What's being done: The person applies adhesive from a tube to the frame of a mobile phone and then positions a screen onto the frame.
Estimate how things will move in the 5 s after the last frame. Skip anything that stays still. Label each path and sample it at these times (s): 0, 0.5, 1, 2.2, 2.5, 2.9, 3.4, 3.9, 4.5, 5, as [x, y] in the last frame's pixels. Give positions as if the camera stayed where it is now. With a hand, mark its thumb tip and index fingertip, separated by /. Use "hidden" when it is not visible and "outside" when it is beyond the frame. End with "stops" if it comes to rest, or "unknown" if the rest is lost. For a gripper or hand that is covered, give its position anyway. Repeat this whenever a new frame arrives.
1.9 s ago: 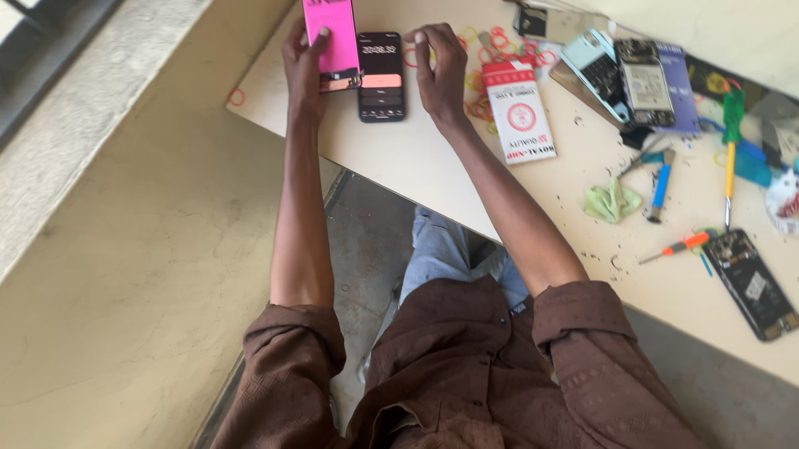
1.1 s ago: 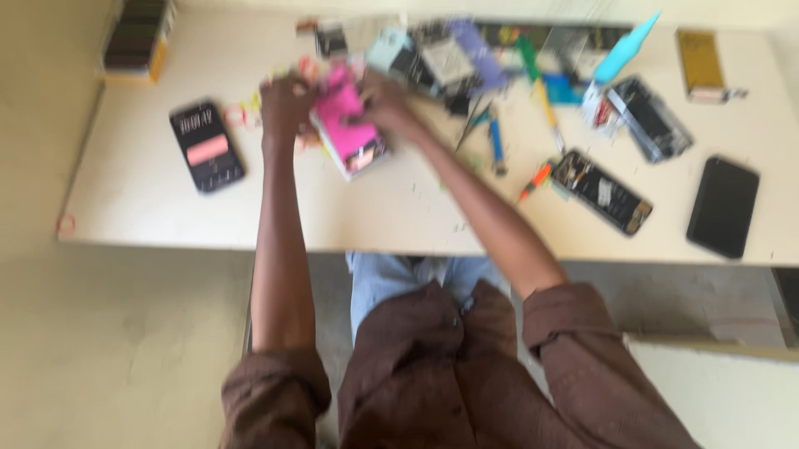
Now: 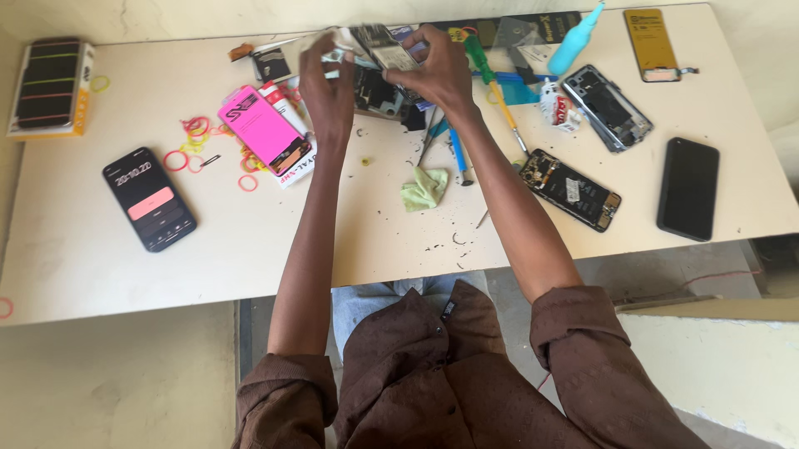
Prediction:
black phone frame with silver plate: [385, 52] [393, 92] [389, 105] [354, 129] [354, 132] [362, 134] [361, 134] [339, 111] stops
white and red adhesive tube: [558, 107] [528, 87] [494, 63] [377, 103] [378, 105] [384, 106] [382, 104] [353, 74] [355, 78] [360, 74]
left hand: [349, 54]/[332, 35] [375, 48]/[404, 52] [403, 72]/[394, 41] [373, 106]/[364, 65] [374, 108]/[367, 69] [378, 107]/[379, 73] [379, 113]/[368, 68] [353, 87]/[326, 58] [372, 99]/[354, 67] [374, 100]/[358, 79]
right hand: [389, 76]/[409, 48] [526, 47]/[535, 41] [490, 57]/[504, 33] [405, 58]/[402, 59] [404, 60]/[401, 64] [411, 50]/[405, 55] [423, 46]/[414, 60] [363, 119]/[377, 101] [381, 92]/[386, 88] [393, 93]/[380, 86]

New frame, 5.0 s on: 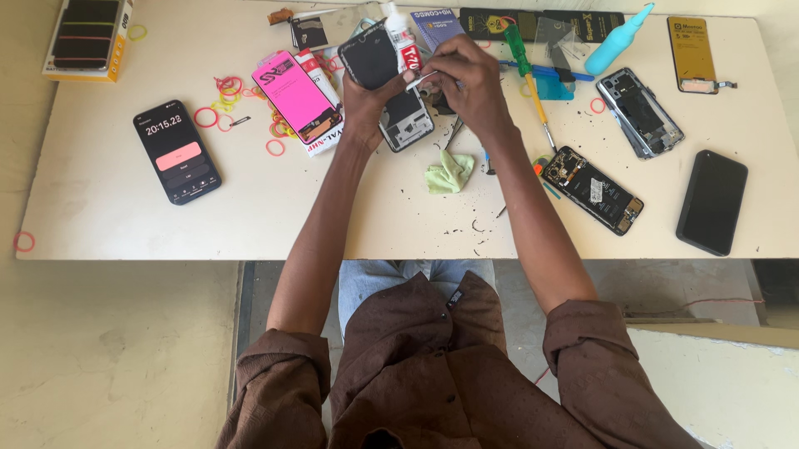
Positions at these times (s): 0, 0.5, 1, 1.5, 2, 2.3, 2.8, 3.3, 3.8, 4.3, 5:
black phone frame with silver plate: [386, 87] [394, 88] [398, 91] [401, 103] [405, 101] [403, 106] stops
white and red adhesive tube: [406, 50] [412, 50] [425, 42] [427, 60] [454, 49] [449, 50] [434, 47] [432, 58] stops
left hand: [414, 79]/[400, 56] [416, 73]/[397, 53] [412, 68]/[407, 56] [404, 66]/[399, 30] [353, 58]/[400, 32] [347, 61]/[395, 36] [358, 65]/[399, 37] [356, 65]/[401, 40] stops
right hand: [434, 73]/[423, 65] [407, 73]/[412, 53] [434, 51]/[429, 53] [432, 64]/[431, 44] [454, 57]/[456, 35] [449, 56]/[454, 31] [437, 67]/[442, 31] [436, 65]/[436, 40] [437, 72]/[434, 49] stops

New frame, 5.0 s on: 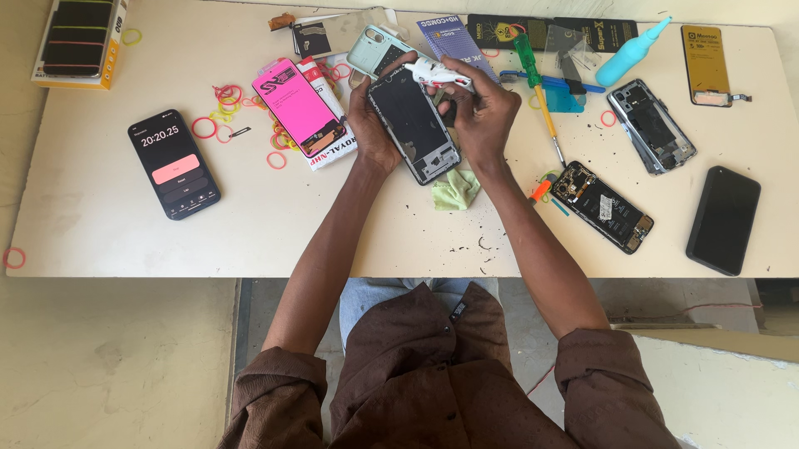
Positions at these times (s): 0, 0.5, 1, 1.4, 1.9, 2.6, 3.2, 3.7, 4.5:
black phone frame with silver plate: [413, 125] [413, 125] [414, 124] [411, 125] [412, 124] [397, 102] [456, 108] [439, 103] [415, 83]
white and red adhesive tube: [439, 75] [442, 74] [445, 76] [447, 75] [447, 75] [463, 57] [537, 30] [538, 30] [401, 108]
left hand: [364, 77]/[413, 55] [364, 78]/[412, 53] [364, 78]/[411, 53] [363, 77]/[409, 54] [363, 76]/[409, 52] [330, 82]/[377, 53] [380, 70]/[439, 73] [384, 75]/[442, 55] [355, 71]/[405, 42]
right hand: [451, 85]/[445, 59] [455, 84]/[450, 59] [460, 84]/[453, 58] [458, 85]/[455, 59] [457, 82]/[455, 58] [483, 72]/[470, 49] [552, 43]/[535, 27] [549, 39]/[540, 18] [410, 112]/[408, 91]

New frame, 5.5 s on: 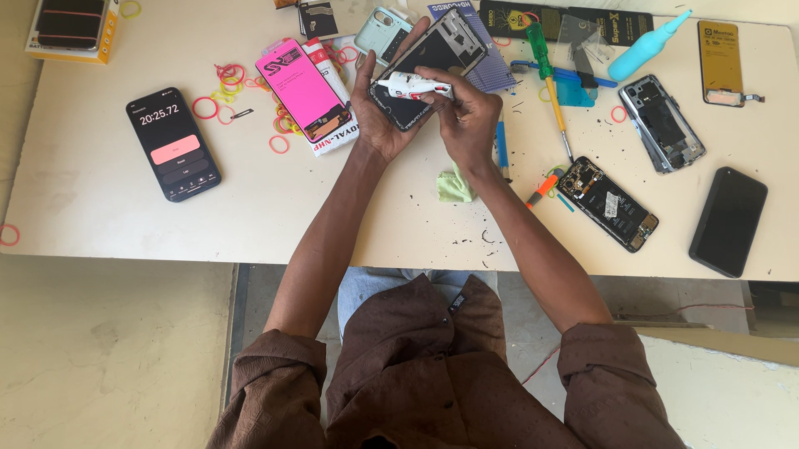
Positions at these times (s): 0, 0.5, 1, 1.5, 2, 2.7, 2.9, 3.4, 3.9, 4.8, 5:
white and red adhesive tube: [416, 86] [418, 85] [423, 82] [426, 81] [433, 76] [438, 72] [442, 70] [446, 68] [450, 66] [462, 59] [464, 56]
right hand: [425, 92]/[420, 70] [429, 91]/[425, 69] [432, 89]/[430, 68] [435, 87]/[436, 65] [444, 82]/[443, 60] [447, 80]/[447, 57] [450, 76]/[450, 53] [453, 74]/[453, 53] [459, 72]/[461, 50] [464, 66]/[471, 42] [472, 64]/[477, 38]

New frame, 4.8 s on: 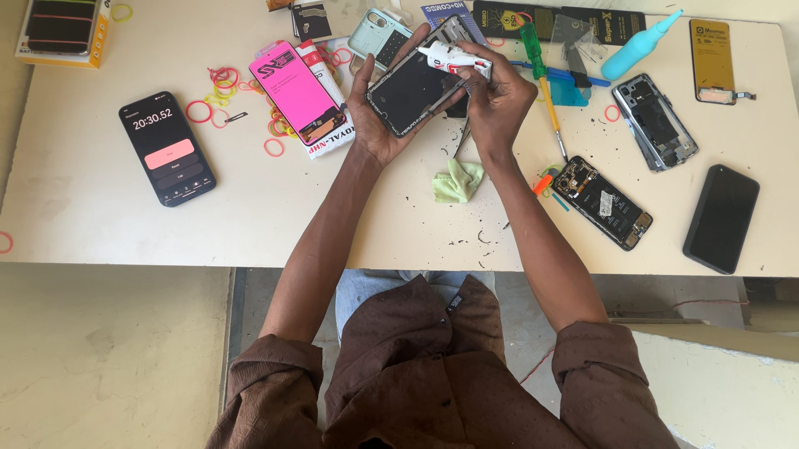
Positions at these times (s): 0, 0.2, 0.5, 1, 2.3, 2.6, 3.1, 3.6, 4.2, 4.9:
white and red adhesive tube: [456, 61] [458, 58] [461, 55] [467, 54] [481, 47] [487, 45] [487, 46] [492, 44] stops
right hand: [458, 68]/[465, 44] [466, 66]/[470, 41] [467, 62]/[473, 41] [473, 64]/[479, 37] [489, 57]/[495, 34] [494, 55]/[501, 31] [494, 56]/[502, 32] [498, 53]/[506, 29] stops

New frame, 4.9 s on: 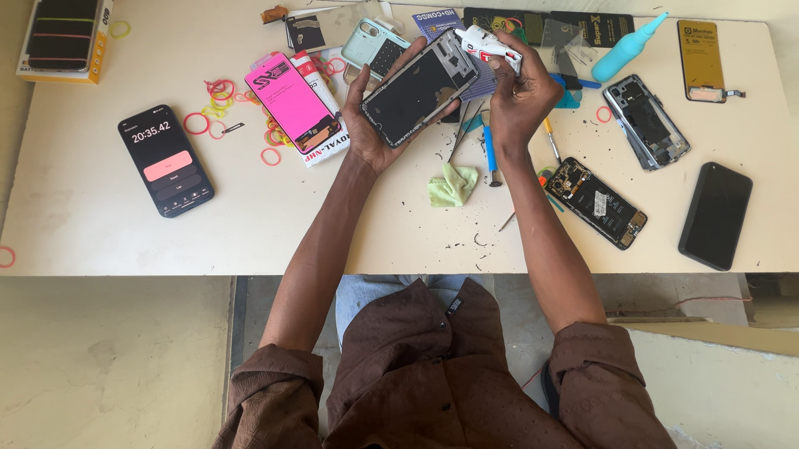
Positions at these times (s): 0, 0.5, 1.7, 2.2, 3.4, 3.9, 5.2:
black phone frame with silver plate: [419, 89] [408, 73] [408, 101] [408, 103] [413, 107] stops
white and red adhesive tube: [488, 49] [499, 44] [425, 78] [407, 86] [415, 82] [418, 80] [426, 78]
left hand: [362, 65]/[418, 41] [370, 64]/[404, 37] [350, 71]/[410, 54] [359, 70]/[416, 52] [362, 74]/[420, 64] [362, 77]/[418, 67] [363, 77]/[418, 71]
right hand: [494, 57]/[500, 34] [503, 50]/[511, 29] [428, 89]/[437, 66] [414, 98]/[421, 74] [422, 94]/[427, 72] [427, 90]/[433, 68] [434, 89]/[441, 67]

